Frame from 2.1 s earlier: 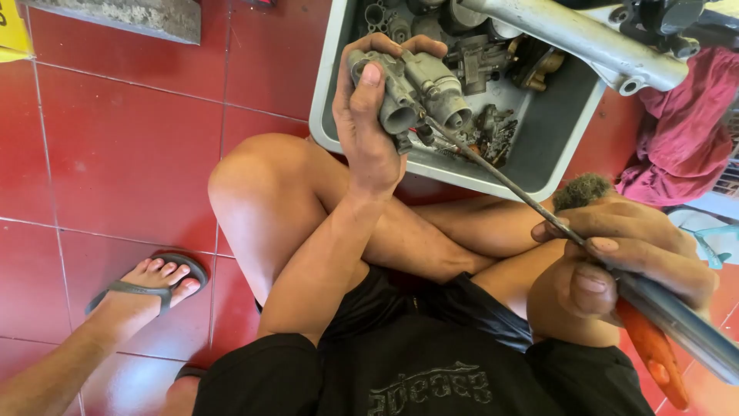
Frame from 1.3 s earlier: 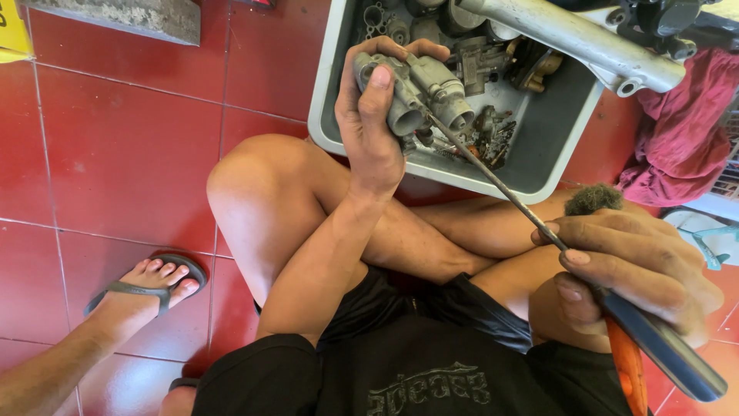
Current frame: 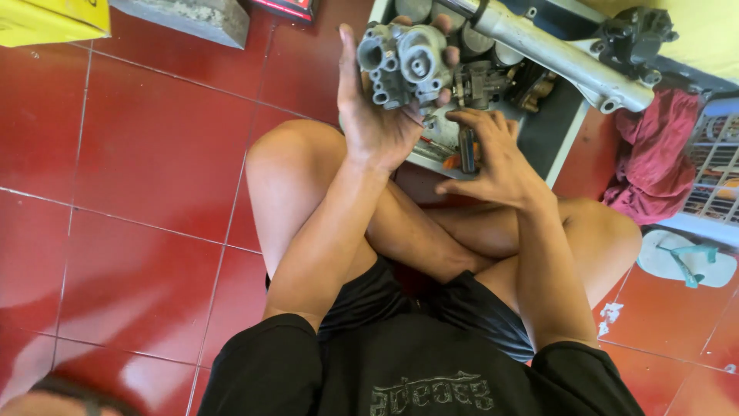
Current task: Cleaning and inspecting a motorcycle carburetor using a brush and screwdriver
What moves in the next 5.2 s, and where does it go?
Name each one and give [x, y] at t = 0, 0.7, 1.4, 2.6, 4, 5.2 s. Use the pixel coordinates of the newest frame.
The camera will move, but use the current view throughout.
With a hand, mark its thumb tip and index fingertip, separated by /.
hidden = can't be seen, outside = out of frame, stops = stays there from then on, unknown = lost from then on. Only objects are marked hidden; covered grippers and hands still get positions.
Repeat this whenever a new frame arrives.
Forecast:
gray metal carburetor body: [404, 66] [432, 67] [453, 88] [414, 27] [455, 141] [455, 141]
long dark-handled screwdriver: [465, 144] [480, 194] [493, 141] [524, 157] [584, 146] [544, 131]
orange-handled brush: [453, 161] [453, 161] [453, 161] [453, 161] hidden [486, 148]
small metal carburetor fitting: hidden hidden hidden hidden [508, 120] [510, 87]
left hand: [342, 35]/[403, 22] [361, 55]/[407, 40] [419, 108]/[422, 78] [383, 17]/outside [511, 102]/[513, 88] [497, 72]/[509, 62]
right hand: [439, 195]/[451, 115] [489, 244]/[495, 201] [456, 155]/[472, 158] [494, 182]/[487, 190] [574, 162]/[596, 148] [484, 161]/[502, 148]

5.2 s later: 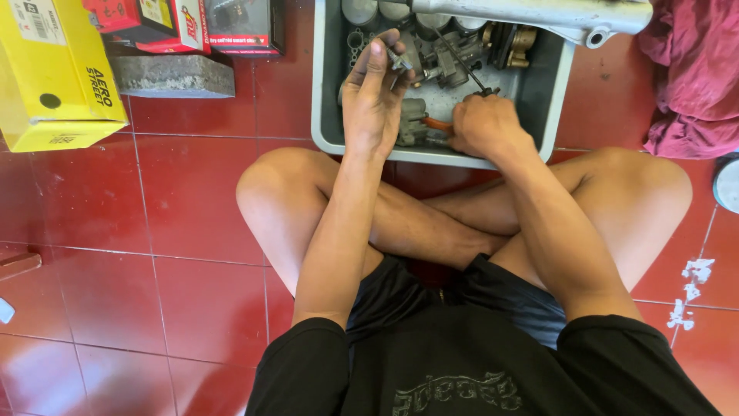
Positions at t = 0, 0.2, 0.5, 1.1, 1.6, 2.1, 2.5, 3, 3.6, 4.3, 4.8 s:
orange-handled brush: [441, 125] [477, 106] [599, 54] [502, 83] [520, 82] [535, 68] [550, 76] [518, 84] [504, 91] [493, 90] [484, 99]
small metal carburetor fitting: [401, 61] [402, 53] [439, 53] [440, 71] [452, 73] [459, 75] [449, 64] [450, 67] [451, 64] [450, 67] [448, 71]
left hand: [376, 51]/[395, 38] [380, 52]/[394, 38] [424, 65]/[425, 52] [432, 66]/[435, 69] [444, 70]/[447, 79] [454, 81]/[455, 75] [449, 74]/[439, 53] [449, 74]/[450, 42] [452, 86]/[448, 49] stops
right hand: [455, 137]/[472, 120] [491, 122]/[510, 105] [547, 66]/[576, 43] [473, 85]/[481, 71] [477, 74]/[487, 54] [489, 72]/[492, 54] [512, 78]/[516, 62] [480, 78]/[493, 57] [483, 72]/[498, 52] [472, 72]/[478, 52] [465, 84]/[471, 65]

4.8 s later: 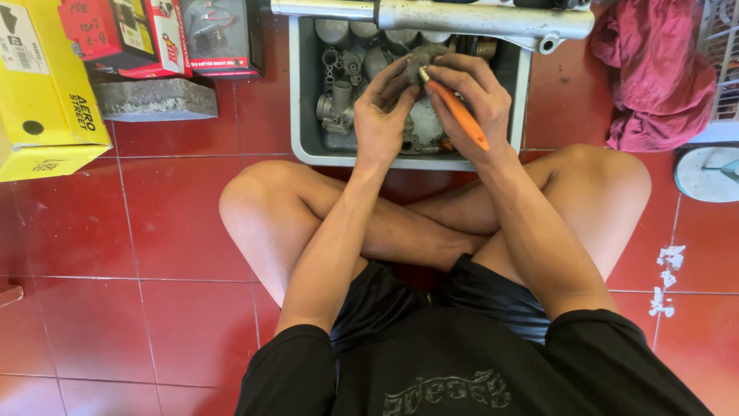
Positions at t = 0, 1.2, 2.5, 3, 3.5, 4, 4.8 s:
orange-handled brush: [448, 102] [476, 79] [494, 59] [492, 62] [486, 53] [478, 64] [486, 66]
left hand: [415, 93]/[409, 60] [428, 94]/[414, 71] [428, 98]/[420, 81] [423, 101]/[420, 82] [427, 100]/[419, 84] [419, 104]/[416, 86] [418, 99]/[412, 81]
right hand: [427, 88]/[430, 70] [445, 73]/[451, 60] [460, 87]/[461, 87] [454, 90]/[457, 91] [456, 77]/[454, 74] [440, 92]/[443, 97] [446, 88]/[452, 92]

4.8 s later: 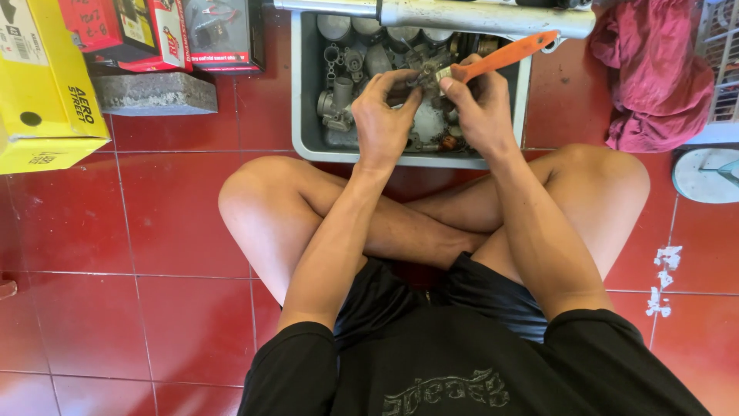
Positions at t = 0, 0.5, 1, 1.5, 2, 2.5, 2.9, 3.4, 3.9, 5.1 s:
gray metal carburetor body: [415, 140] [408, 131] [403, 125] [394, 105] [329, 89] [327, 81] [343, 91] [364, 90] [364, 87] [334, 75]
long dark-handled screwdriver: hidden hidden hidden hidden hidden [449, 72] [429, 88] [441, 121] [455, 87] [409, 102]
orange-handled brush: [487, 62] [499, 54] [494, 55] [446, 89] [402, 120] stops
small metal carburetor fitting: [419, 82] [430, 101] [427, 111] stops
left hand: [419, 94]/[414, 76] [433, 117]/[429, 91] [424, 138]/[393, 111] [411, 120]/[392, 87] [301, 84]/[337, 52] [259, 89]/[315, 56] [292, 73]/[337, 67] [332, 76]/[367, 68] [324, 73]/[362, 63] [295, 68]/[319, 57]
right hand: [448, 83]/[453, 88] [465, 68]/[471, 72] [469, 90]/[482, 80] [458, 115]/[469, 107] [457, 98]/[453, 85] [458, 84]/[445, 73] [440, 99]/[435, 88] [447, 125]/[441, 111] [464, 98]/[464, 90] [411, 130]/[418, 106]

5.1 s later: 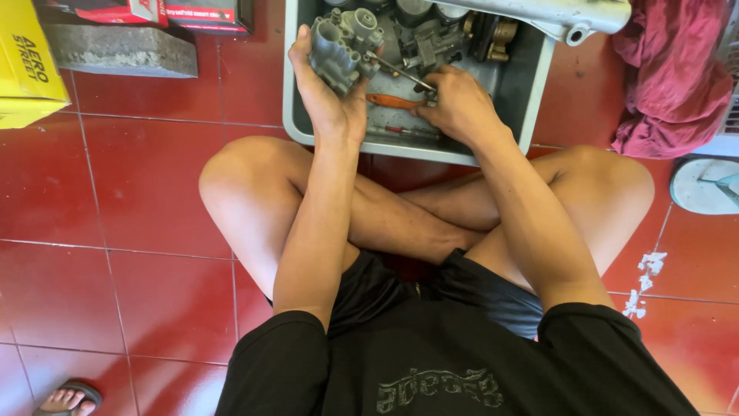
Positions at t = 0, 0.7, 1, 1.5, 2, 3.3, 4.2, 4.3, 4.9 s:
gray metal carburetor body: [344, 49] [354, 55] [405, 78] [406, 81] [391, 68] [429, 103] [401, 62] [403, 71] [445, 102]
long dark-handled screwdriver: [420, 82] [465, 57] [493, 42] [515, 36] [547, 34] [483, 66] [554, 34] [530, 34] [526, 48]
orange-handled brush: [404, 104] [522, 47] [495, 78] [505, 71] [553, 64] [496, 93] [556, 58] [526, 77] [535, 66]
left hand: [299, 36]/[327, 24] [300, 44]/[338, 12] [400, 59]/[417, 52] [397, 57]/[415, 54] [350, 47]/[388, 36] [415, 63]/[434, 79] [370, 49]/[413, 35] [366, 47]/[417, 48] [476, 134]/[453, 79]
right hand: [420, 114]/[429, 88] [474, 58]/[498, 41] [444, 76]/[456, 66] [454, 64]/[467, 56] [501, 53]/[514, 48] [450, 97]/[453, 74] [514, 51]/[526, 40] [471, 79]/[483, 64] [471, 90]/[486, 73]

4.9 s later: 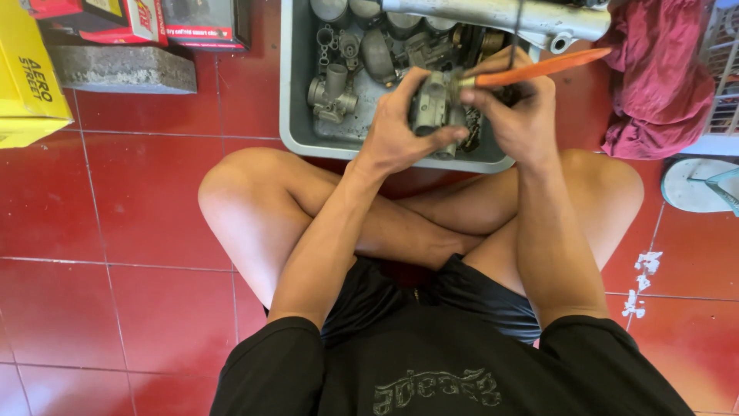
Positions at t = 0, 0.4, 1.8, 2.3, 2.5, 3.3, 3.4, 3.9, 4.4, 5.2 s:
gray metal carburetor body: [436, 110] [438, 103] [373, 73] [405, 93] [394, 96] [415, 93] [420, 96] [423, 94] [418, 92] [429, 105]
long dark-handled screwdriver: [513, 55] [493, 48] [540, 37] [457, 46] [466, 53] [461, 58] [477, 48] [461, 62] [508, 52] [485, 67]
orange-handled brush: [522, 73] [510, 51] [550, 48] [487, 59] [483, 76] [483, 92] [496, 59] [493, 78] [522, 61] [483, 88]
left hand: [467, 140]/[443, 87] [471, 137]/[436, 80] [325, 58]/[372, 48] [387, 75]/[396, 70] [363, 74]/[385, 69] [385, 69]/[379, 59] [391, 74]/[404, 82] [426, 99]/[418, 75] [390, 75]/[411, 64] [431, 107]/[434, 90]
right hand: [461, 97]/[475, 81] [458, 96]/[471, 87] [494, 55]/[513, 38] [428, 70]/[436, 58] [421, 100]/[428, 92] [425, 85]/[436, 78] [435, 77]/[443, 70] [434, 108]/[442, 103] [458, 73]/[477, 68] [435, 99]/[445, 79]

